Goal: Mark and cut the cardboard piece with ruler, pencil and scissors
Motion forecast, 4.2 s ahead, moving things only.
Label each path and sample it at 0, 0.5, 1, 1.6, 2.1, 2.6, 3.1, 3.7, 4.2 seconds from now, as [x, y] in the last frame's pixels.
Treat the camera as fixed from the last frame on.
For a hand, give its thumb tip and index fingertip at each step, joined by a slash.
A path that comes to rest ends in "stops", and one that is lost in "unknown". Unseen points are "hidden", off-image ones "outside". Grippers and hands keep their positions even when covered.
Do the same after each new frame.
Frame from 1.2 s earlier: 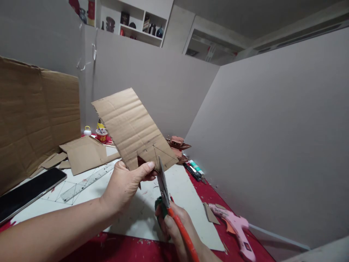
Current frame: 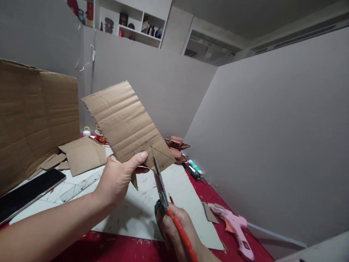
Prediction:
marked cardboard piece: [127, 127] [129, 131] [129, 131] [134, 134] [136, 132] [134, 135] [134, 134] [134, 134] [121, 118]
red and green handled scissors: [164, 199] [166, 199] [167, 200] [169, 200] [168, 200] [169, 200] [170, 202] [170, 202] [172, 204]
left hand: [149, 153]/[146, 155] [153, 158]/[149, 158] [153, 157]/[149, 155] [156, 163]/[155, 164] [157, 163]/[156, 157] [156, 163]/[155, 159] [157, 163]/[157, 159] [157, 164]/[158, 161] [138, 138]/[136, 142]
right hand: [161, 216]/[163, 226] [162, 215]/[163, 224] [162, 215]/[170, 227] [166, 213]/[169, 226] [164, 216]/[166, 223] [165, 216]/[171, 228] [165, 217]/[173, 228] [165, 219]/[174, 230] [172, 228]/[161, 219]

